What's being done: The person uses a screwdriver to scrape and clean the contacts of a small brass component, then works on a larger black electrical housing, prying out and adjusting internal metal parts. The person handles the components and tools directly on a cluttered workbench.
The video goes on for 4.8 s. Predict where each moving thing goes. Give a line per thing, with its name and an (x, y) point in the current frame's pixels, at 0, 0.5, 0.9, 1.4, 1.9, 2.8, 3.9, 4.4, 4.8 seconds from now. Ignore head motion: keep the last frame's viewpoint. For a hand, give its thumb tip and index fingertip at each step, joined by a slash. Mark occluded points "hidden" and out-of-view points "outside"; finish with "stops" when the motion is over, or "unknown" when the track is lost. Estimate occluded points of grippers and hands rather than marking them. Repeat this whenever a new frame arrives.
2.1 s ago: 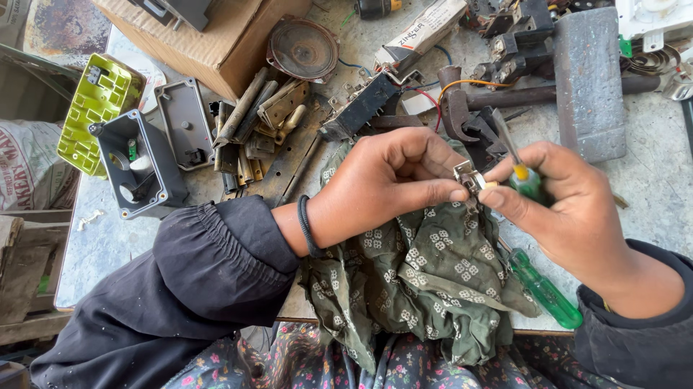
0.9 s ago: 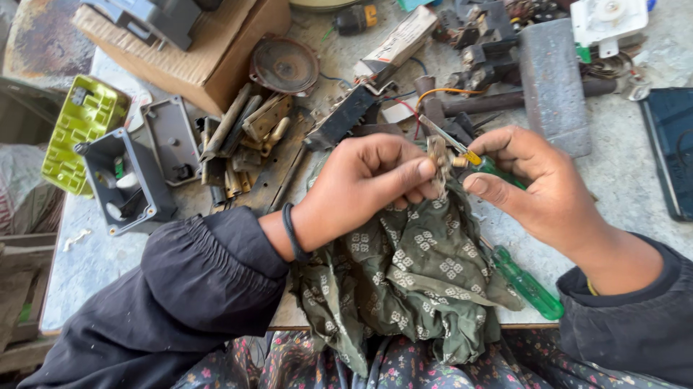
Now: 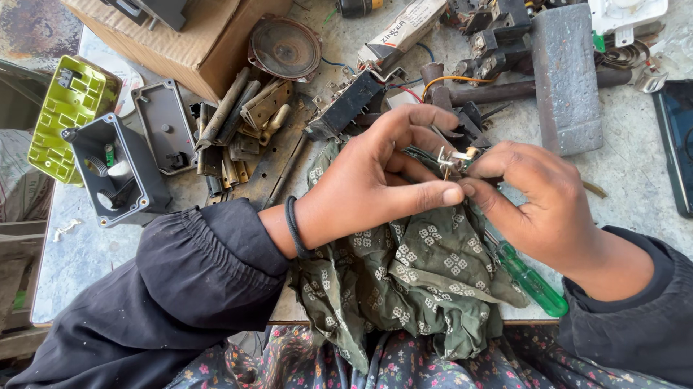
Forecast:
left hand: (444, 190)/(445, 145) (433, 155)/(443, 140) (432, 160)/(443, 141) (430, 152)/(437, 142) (427, 158)/(433, 153) (430, 166)/(443, 127) (428, 168)/(447, 123) (426, 157)/(445, 114) (417, 167)/(436, 108)
right hand: (465, 186)/(477, 176) (494, 177)/(513, 155) (477, 185)/(470, 183) (474, 183)/(487, 155) (473, 191)/(475, 187) (467, 179)/(489, 158) unknown

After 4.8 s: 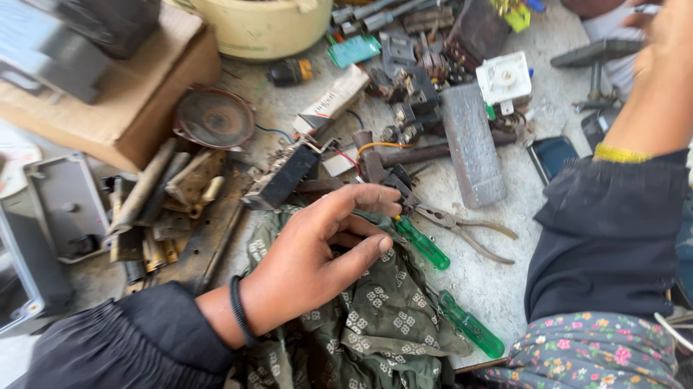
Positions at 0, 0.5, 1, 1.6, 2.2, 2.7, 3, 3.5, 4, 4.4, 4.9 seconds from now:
small metal and brass switch component: hidden (375, 204) (374, 208) (369, 215) (387, 204) (382, 205) (376, 205) (381, 203) (381, 210) (379, 213) (382, 220)
left hand: (382, 246)/(392, 195) (366, 225)/(364, 175) (364, 227)/(374, 183) (370, 243)/(362, 216) (358, 223)/(369, 207) (365, 235)/(350, 181) (368, 229)/(361, 200) (355, 221)/(363, 192) (370, 242)/(365, 192) (362, 237)/(376, 185) (365, 236)/(376, 199)

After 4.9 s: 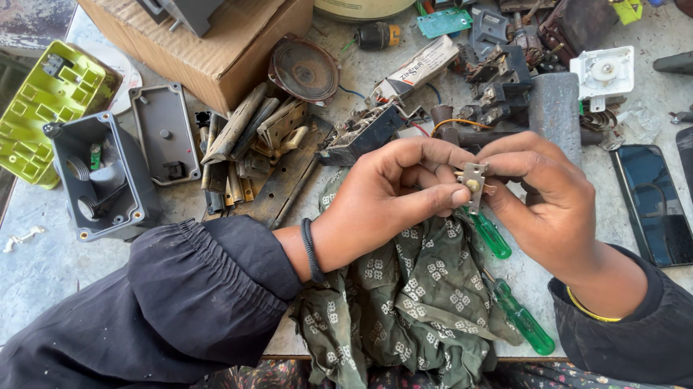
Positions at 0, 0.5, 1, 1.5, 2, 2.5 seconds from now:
small metal and brass switch component: (472, 184) (471, 176) (464, 147) (474, 143) (436, 181) (422, 175)
green screwdriver with yellow collar: (471, 212) (471, 212) (471, 212) (471, 212) (469, 194) (521, 173)
green patterned cloth: (394, 290) (394, 290) (411, 288) (396, 315) (421, 310) (421, 310)
left hand: (457, 194)/(471, 161) (462, 201)/(474, 160) (462, 176)/(462, 135) (468, 173)/(480, 125) (427, 192)/(443, 169) (396, 194)/(424, 163)
right hand: (481, 181)/(485, 165) (484, 183)/(493, 171) (444, 226)/(459, 174) (450, 325)/(440, 302) (472, 220)/(497, 197) (534, 201)/(537, 180)

